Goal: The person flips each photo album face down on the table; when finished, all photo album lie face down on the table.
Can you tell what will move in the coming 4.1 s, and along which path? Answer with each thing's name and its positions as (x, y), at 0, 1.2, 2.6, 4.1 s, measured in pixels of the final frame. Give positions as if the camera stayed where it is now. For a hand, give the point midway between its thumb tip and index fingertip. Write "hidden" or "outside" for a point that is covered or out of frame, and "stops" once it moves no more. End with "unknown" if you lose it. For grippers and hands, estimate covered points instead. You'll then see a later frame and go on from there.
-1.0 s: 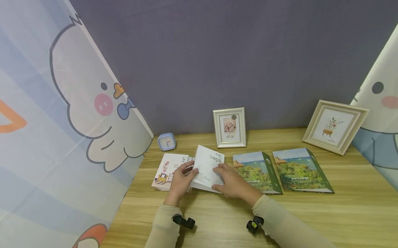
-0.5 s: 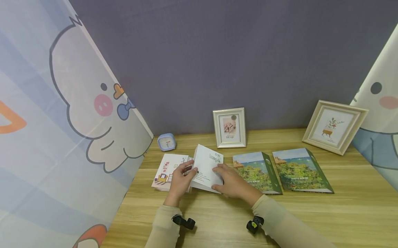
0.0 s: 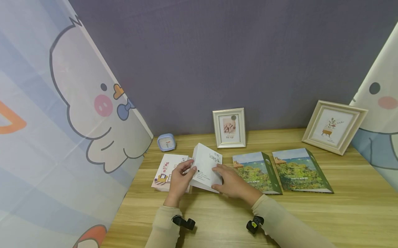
white photo album with black text: (206, 167) (205, 167) (205, 166) (216, 166)
left hand: (193, 167) (190, 164) (196, 164) (208, 172)
right hand: (212, 180) (210, 177) (211, 171) (220, 168)

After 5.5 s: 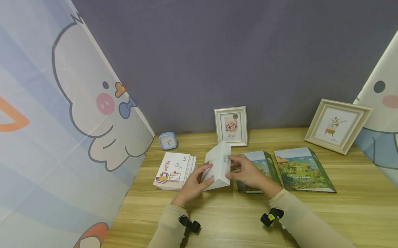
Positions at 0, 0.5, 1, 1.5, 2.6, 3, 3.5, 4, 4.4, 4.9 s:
left hand: (213, 175) (213, 176) (214, 179) (215, 180) (214, 182) (215, 182) (217, 182) (218, 182) (215, 180) (199, 172)

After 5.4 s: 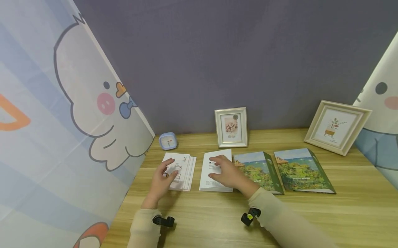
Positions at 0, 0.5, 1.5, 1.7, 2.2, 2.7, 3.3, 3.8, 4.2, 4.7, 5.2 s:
left hand: (174, 168) (157, 170) (157, 175) (158, 175) (157, 176) (157, 175) (153, 172) (152, 171) (152, 172) (155, 170) (157, 168)
right hand: (208, 169) (195, 174) (182, 187) (182, 189) (182, 192) (181, 192) (180, 191) (180, 190) (179, 189) (180, 188) (179, 185)

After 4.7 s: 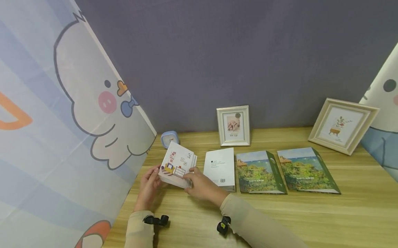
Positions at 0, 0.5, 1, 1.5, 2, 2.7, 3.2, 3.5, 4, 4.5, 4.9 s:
pink illustrated photo album: (178, 165) (179, 164) (180, 163) (184, 162) (186, 162) (186, 163) (187, 163) (187, 164) (186, 166) (184, 168) (182, 169)
left hand: (157, 169) (159, 168) (164, 167) (171, 166) (175, 166) (176, 166) (179, 169) (180, 171) (181, 174) (180, 176) (180, 178)
right hand: (181, 187) (181, 185) (182, 179) (183, 166) (186, 165) (187, 169) (189, 167) (190, 166) (191, 172) (191, 176) (189, 184)

